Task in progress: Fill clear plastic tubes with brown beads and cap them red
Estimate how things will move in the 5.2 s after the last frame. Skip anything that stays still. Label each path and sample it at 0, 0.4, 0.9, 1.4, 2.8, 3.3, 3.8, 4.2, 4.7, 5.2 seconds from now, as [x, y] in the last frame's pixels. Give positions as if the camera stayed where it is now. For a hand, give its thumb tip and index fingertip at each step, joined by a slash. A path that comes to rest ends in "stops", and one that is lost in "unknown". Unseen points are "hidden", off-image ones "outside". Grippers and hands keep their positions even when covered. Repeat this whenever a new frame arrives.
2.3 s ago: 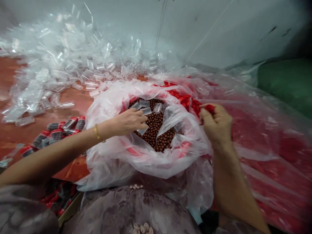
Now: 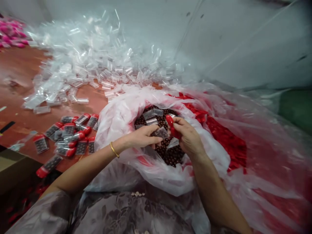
clear plastic tube: [160, 133] [158, 128] [158, 128] [156, 129] [160, 143] hidden hidden hidden hidden hidden
red cap: [170, 122] [167, 124] [169, 125] [162, 127] [166, 143] hidden hidden hidden hidden hidden
clear plastic tube: hidden hidden hidden hidden hidden [140, 127] [140, 127] [140, 127] [149, 126] [159, 125]
left hand: [166, 142]/[162, 140] [168, 136]/[162, 133] [167, 135]/[168, 130] [168, 133]/[159, 135] [159, 154]/[155, 150] unknown
right hand: [171, 123]/[171, 122] [171, 124]/[178, 123] [167, 129]/[165, 122] [164, 135]/[157, 125] [179, 111]/[143, 113] [149, 134]/[138, 115] [224, 120]/[216, 116] [213, 131]/[211, 133] [188, 129]/[181, 132] [192, 131]/[183, 133]

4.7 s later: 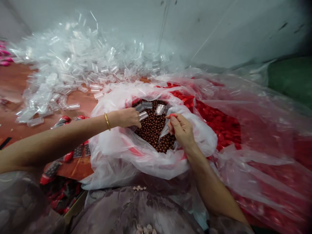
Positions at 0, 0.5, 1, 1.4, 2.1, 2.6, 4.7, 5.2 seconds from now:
clear plastic tube: [140, 120] [149, 118] [158, 115] [152, 122] [149, 124] [149, 134] hidden hidden
red cap: [172, 116] [176, 117] [178, 115] [172, 118] [153, 120] [152, 130] hidden hidden
left hand: [135, 123]/[138, 129] [150, 128]/[146, 129] [161, 123]/[163, 118] [158, 128]/[156, 126] [154, 127]/[150, 129] [154, 140]/[151, 135] [158, 116]/[151, 114] [157, 126]/[153, 129]
right hand: [170, 116]/[166, 120] [175, 117]/[170, 121] [180, 114]/[173, 118] [172, 118]/[166, 118] [156, 122]/[148, 119] [151, 135]/[148, 129] [184, 113]/[177, 111] [180, 115]/[178, 111]

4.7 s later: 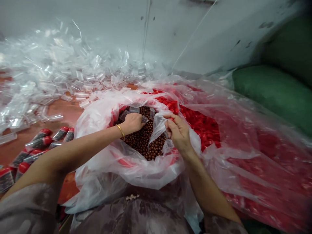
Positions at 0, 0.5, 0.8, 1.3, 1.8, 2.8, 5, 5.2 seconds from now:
clear plastic tube: [144, 120] [146, 120] [148, 120] [136, 129] [134, 130] [131, 133] hidden hidden
red cap: hidden [168, 120] [164, 119] [147, 122] [148, 125] [135, 130] hidden hidden
left hand: [145, 123]/[139, 121] [145, 132]/[142, 135] [149, 125]/[147, 123] [142, 136]/[139, 132] [140, 135]/[137, 134] [137, 136]/[134, 137] [126, 133]/[127, 136] [136, 132]/[137, 133]
right hand: [167, 119]/[162, 117] [164, 121]/[163, 117] [163, 119]/[161, 115] [145, 125]/[142, 121] [139, 130]/[145, 130] [139, 135]/[133, 129] unknown

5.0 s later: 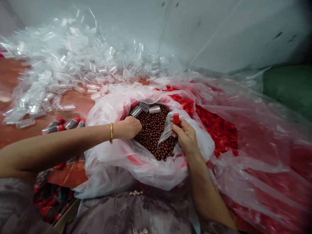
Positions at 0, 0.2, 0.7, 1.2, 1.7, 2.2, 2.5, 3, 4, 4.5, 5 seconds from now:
clear plastic tube: hidden hidden [149, 120] [142, 116] [144, 120] [143, 122] [144, 122] [143, 122] [144, 135] [101, 136] hidden
red cap: hidden [179, 119] [176, 120] [147, 132] [152, 108] [164, 107] [155, 112] [148, 118] [150, 133] [103, 129] hidden
left hand: [136, 130]/[136, 133] [146, 129]/[146, 130] [152, 130]/[152, 122] [145, 123]/[145, 118] [146, 129]/[148, 123] [147, 130]/[149, 123] [147, 130]/[148, 124] [147, 127]/[146, 125] [143, 141]/[142, 139] [113, 135]/[108, 132] [97, 125]/[100, 121]

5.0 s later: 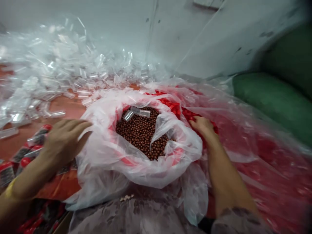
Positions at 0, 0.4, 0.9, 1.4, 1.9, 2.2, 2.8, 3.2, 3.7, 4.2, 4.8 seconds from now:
clear plastic tube: [128, 115] [130, 119] [133, 123] [146, 122] [139, 127] [132, 123] [132, 124] [132, 125] [133, 126] [130, 128] [135, 138]
red cap: hidden [174, 117] [164, 116] [165, 116] [157, 120] [145, 126] [149, 108] [143, 114] [140, 116] [136, 123] [143, 136]
left hand: [88, 130]/[91, 126] [129, 118]/[131, 117] [131, 127]/[130, 125] [145, 129]/[145, 128] [143, 136]/[142, 128] [139, 132]/[138, 122] [139, 132]/[137, 123] [140, 134]/[138, 125] [140, 134]/[138, 127] [138, 129]/[134, 131] [141, 146]/[136, 143]
right hand: [190, 121]/[190, 121] [175, 117]/[171, 115] [164, 120]/[161, 123] [164, 121]/[160, 120] [158, 123]/[154, 121] [142, 131]/[142, 128] [142, 118]/[146, 122] [135, 118]/[136, 122] [141, 119]/[142, 121] [141, 129]/[133, 117] [145, 112]/[133, 114]

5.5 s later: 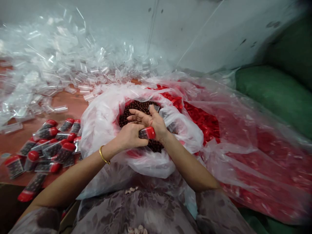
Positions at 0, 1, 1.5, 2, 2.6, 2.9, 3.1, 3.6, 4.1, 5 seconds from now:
clear plastic tube: hidden [138, 124] [138, 124] [142, 122] [148, 120] [152, 119] [150, 115] [142, 120] stops
red cap: hidden hidden hidden [199, 115] [175, 125] [174, 125] [170, 121] [155, 129] [166, 112] [155, 114]
right hand: [152, 102]/[128, 113] [182, 105]/[169, 104] unknown

